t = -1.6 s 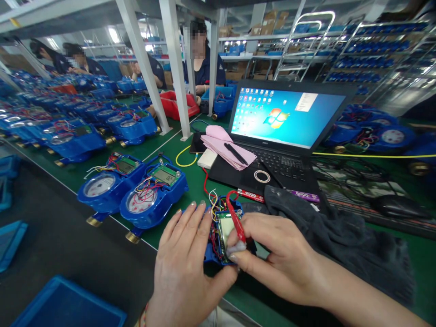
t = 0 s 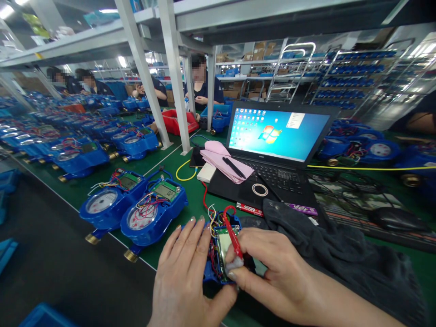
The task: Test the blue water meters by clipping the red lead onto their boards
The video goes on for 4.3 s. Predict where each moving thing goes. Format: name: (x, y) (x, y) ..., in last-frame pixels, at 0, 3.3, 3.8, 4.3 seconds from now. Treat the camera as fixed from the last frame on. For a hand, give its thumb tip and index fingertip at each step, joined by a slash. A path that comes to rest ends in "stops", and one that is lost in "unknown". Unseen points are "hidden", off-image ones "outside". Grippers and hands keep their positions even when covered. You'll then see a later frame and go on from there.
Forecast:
blue water meter: (219, 252) outside hidden hidden
blue water meter: (154, 213) (154, 213) (153, 208) (170, 232)
red test lead with clip: (232, 236) (226, 210) (226, 210) (214, 203)
right hand: (234, 265)/(233, 275) outside unknown

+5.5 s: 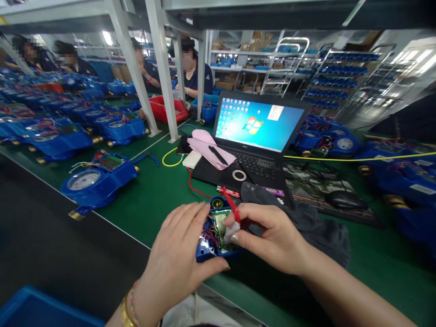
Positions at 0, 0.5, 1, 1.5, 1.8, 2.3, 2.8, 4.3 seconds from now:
red test lead with clip: (232, 205) (230, 212) (230, 214) (230, 213) (229, 214) (228, 216) stops
left hand: (224, 262)/(211, 209) (229, 264)/(210, 212) (229, 260)/(210, 212) (226, 251)/(212, 210) (218, 244)/(212, 207) (213, 248)/(211, 209) (212, 251)/(212, 211) (216, 248)/(213, 210)
right hand: (230, 235)/(227, 232) (230, 242)/(229, 244) (229, 241)/(227, 241) (230, 240)/(227, 240) (229, 241)/(225, 242) (226, 240)/(223, 245) (228, 240)/(226, 246) (228, 242)/(228, 247)

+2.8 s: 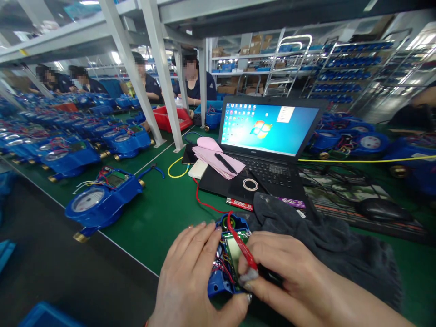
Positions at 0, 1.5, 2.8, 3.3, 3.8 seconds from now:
red test lead with clip: (242, 245) (243, 246) (240, 247) (237, 246) (245, 201)
left hand: (228, 285)/(224, 234) (232, 282)/(225, 233) (227, 282)/(223, 232) (226, 279)/(220, 234) (224, 267)/(222, 226)
right hand: (246, 276)/(245, 285) (247, 279)/(248, 287) (247, 277)/(246, 286) (250, 277)/(247, 286) (248, 198)/(245, 196)

